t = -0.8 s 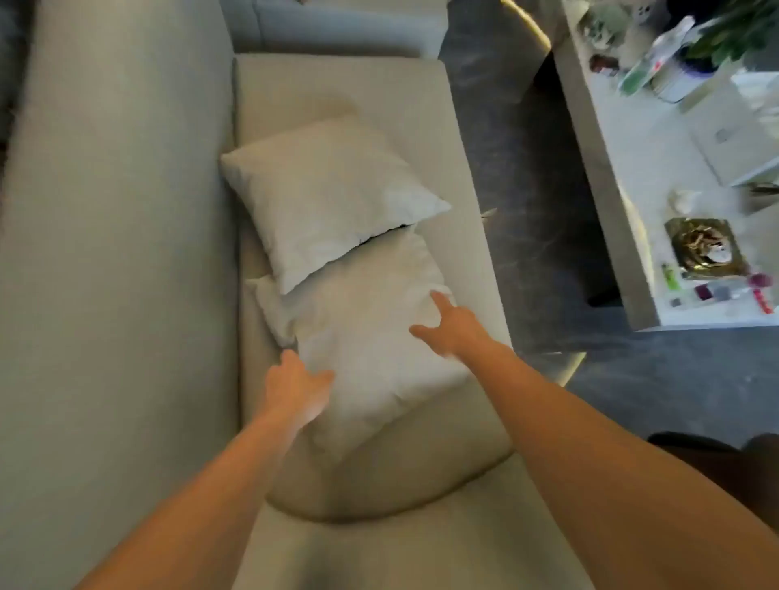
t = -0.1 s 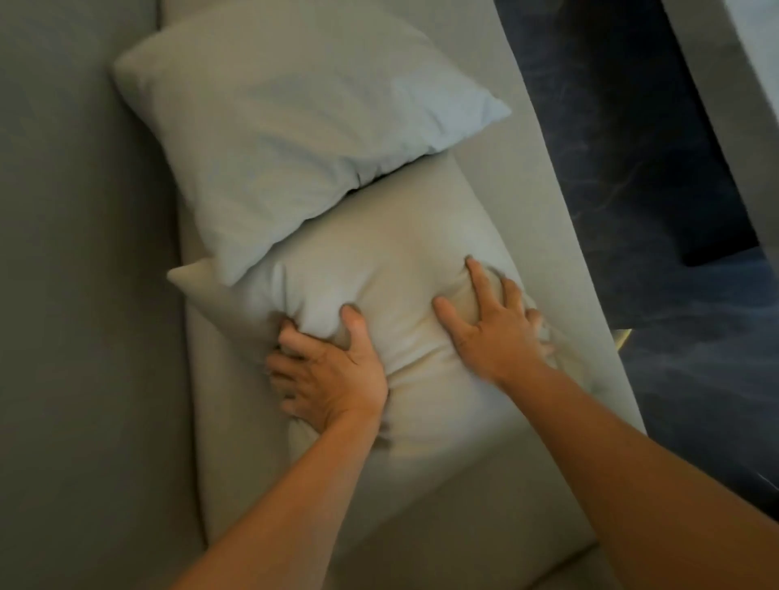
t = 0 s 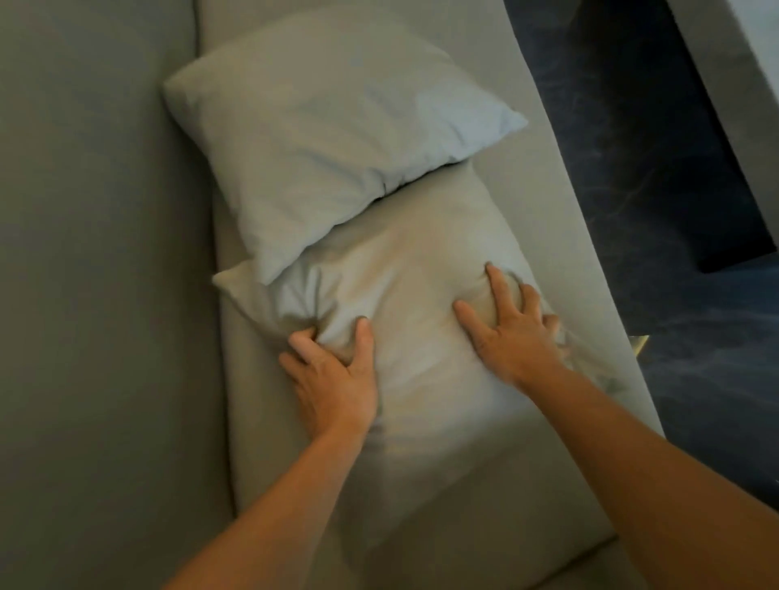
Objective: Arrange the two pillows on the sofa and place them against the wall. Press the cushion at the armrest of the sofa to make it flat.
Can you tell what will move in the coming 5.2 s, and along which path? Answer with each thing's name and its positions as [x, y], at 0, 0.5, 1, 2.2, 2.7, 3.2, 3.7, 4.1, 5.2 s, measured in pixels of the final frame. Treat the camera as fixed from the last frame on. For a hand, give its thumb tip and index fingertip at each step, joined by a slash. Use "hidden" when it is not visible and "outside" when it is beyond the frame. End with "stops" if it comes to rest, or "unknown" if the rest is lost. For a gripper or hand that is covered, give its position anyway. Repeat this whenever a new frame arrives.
light grey pillow: [414, 341] [119, 386] [109, 375] outside stops
light grey pillow: [335, 128] [335, 128] [335, 128] outside outside outside stops
cream sofa with curved armrest: [444, 480] [444, 480] [444, 480] [444, 480] [444, 480] [444, 480] [444, 480] [353, 479] [297, 419]
left hand: [364, 317]/[321, 337] [111, 231]/[41, 234] [119, 191]/[99, 140] outside outside outside outside unknown
right hand: [461, 300]/[492, 262] [301, 328]/[317, 334] [316, 320]/[313, 334] outside [134, 27]/[125, 22] [250, 248]/[247, 248] outside unknown

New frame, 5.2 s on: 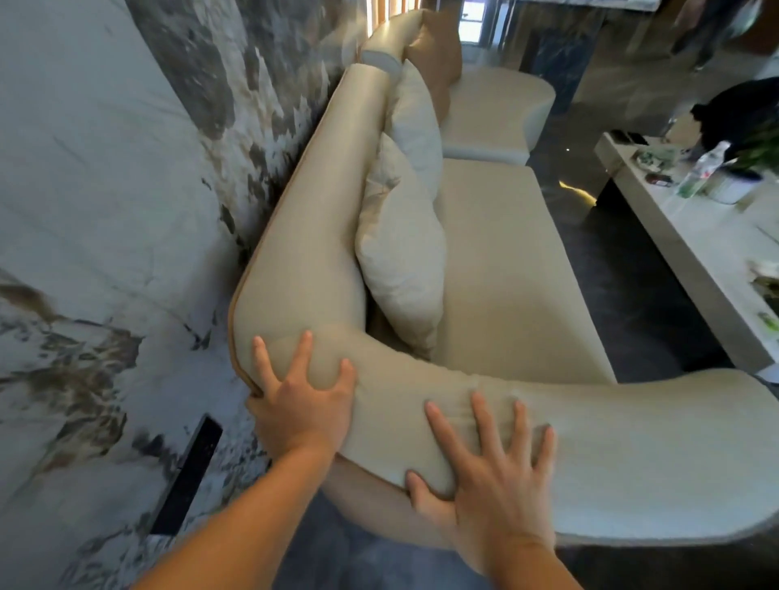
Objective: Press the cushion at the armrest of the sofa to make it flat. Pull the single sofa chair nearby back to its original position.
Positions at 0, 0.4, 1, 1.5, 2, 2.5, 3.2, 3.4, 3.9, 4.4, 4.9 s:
cream sofa with curved armrest: [450, 304] [460, 269] [432, 241] [452, 250] [444, 293] [454, 294] [451, 288] [462, 294] [460, 287] [524, 311] [524, 311]
left hand: [349, 361]/[308, 331] [330, 316]/[295, 291] [314, 282]/[283, 260] [358, 279]/[362, 280] [382, 306]/[366, 311] [390, 344]/[379, 328] [384, 309]/[376, 298] [377, 338]/[367, 306] [376, 327]/[369, 302] [402, 433]/[379, 420] unknown
right hand: [403, 485]/[427, 420] [367, 425]/[391, 375] [342, 380]/[367, 339] [372, 349]/[385, 304] [389, 365]/[397, 319] [403, 383]/[410, 332] [388, 346]/[405, 309] [392, 389]/[405, 330] [384, 374]/[400, 319] [483, 454]/[486, 419] unknown

